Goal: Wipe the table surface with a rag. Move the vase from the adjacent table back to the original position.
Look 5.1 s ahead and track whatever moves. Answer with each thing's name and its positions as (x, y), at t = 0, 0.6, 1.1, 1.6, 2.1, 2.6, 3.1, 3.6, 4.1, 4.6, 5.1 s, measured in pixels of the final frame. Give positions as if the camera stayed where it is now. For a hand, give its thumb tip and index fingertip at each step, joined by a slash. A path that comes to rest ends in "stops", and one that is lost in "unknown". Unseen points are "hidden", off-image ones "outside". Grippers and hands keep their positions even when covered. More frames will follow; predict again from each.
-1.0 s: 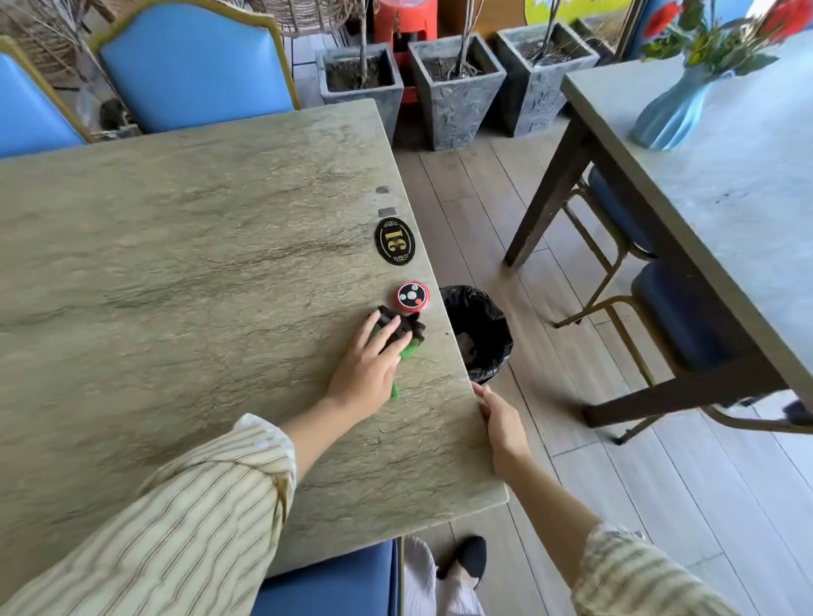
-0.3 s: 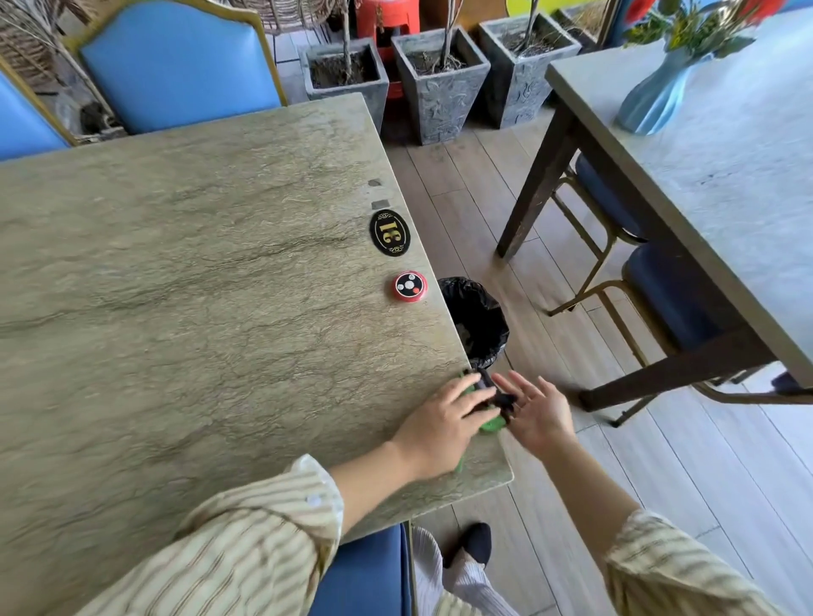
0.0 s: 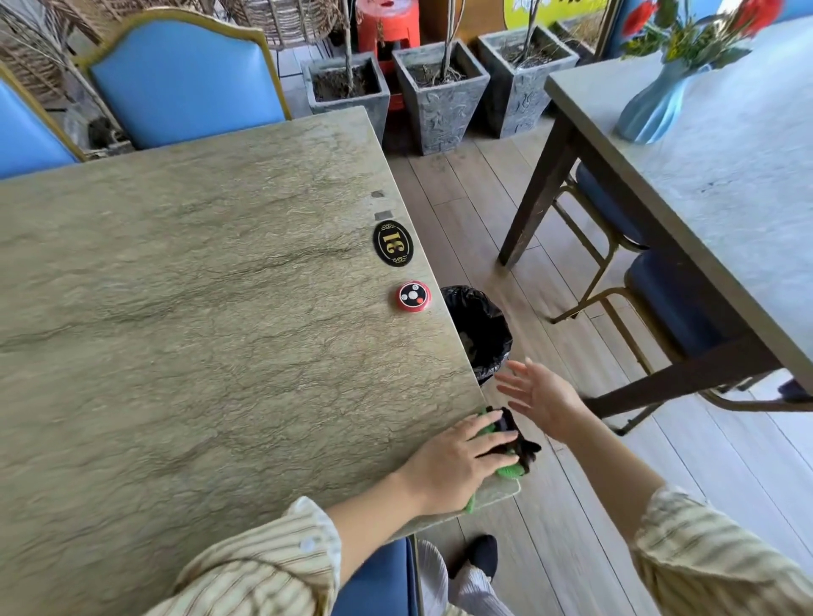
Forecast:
green and black rag: (511, 448) (356, 295) (374, 294) (390, 381) (541, 428) (776, 358) (737, 199) (693, 181) stops
blue vase with red flowers: (656, 103) (656, 103) (656, 103) (656, 103) (656, 103) (656, 103) (656, 103) (656, 103) (658, 104) (663, 104) (713, 134)
left hand: (487, 465)/(513, 449) (352, 314)/(360, 294) (371, 318)/(381, 296) (393, 404)/(397, 378) (522, 429)/(532, 397) (708, 311)/(664, 296) (729, 191)/(669, 182) (652, 169)/(647, 166) (631, 131)/(612, 105) (622, 135)/(601, 105) (635, 179)/(611, 134)
right hand: (527, 362)/(503, 367) (445, 321)/(444, 330) (447, 322)/(447, 335) (472, 351)/(458, 365) (594, 402)/(578, 415) (782, 332)/(756, 354) (764, 209)/(748, 198) (729, 186)/(717, 183) (637, 114)/(671, 107) (647, 121)/(680, 103) (691, 161)/(735, 117)

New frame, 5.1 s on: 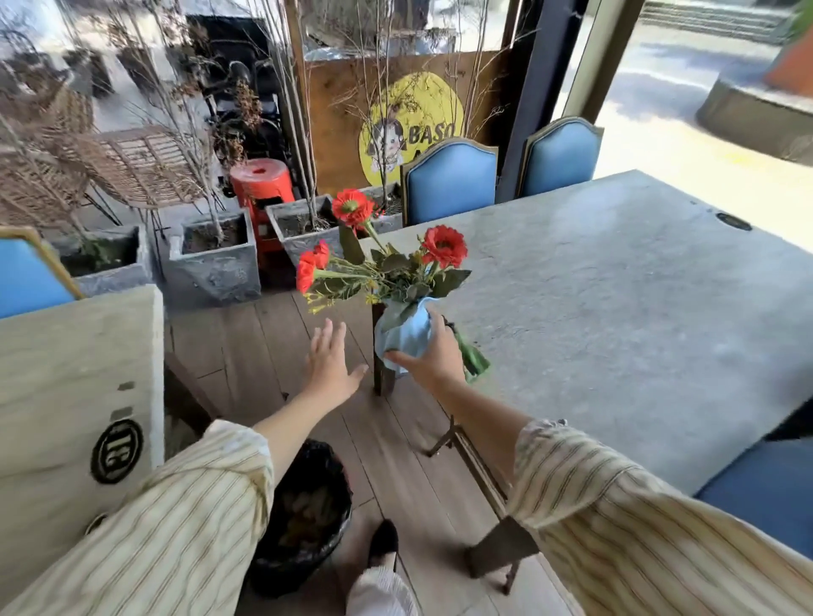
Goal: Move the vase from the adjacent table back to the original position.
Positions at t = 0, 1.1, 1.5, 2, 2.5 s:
blue vase with red flowers: (405, 330) outside outside outside outside
right hand: (384, 359)/(425, 312) outside unknown

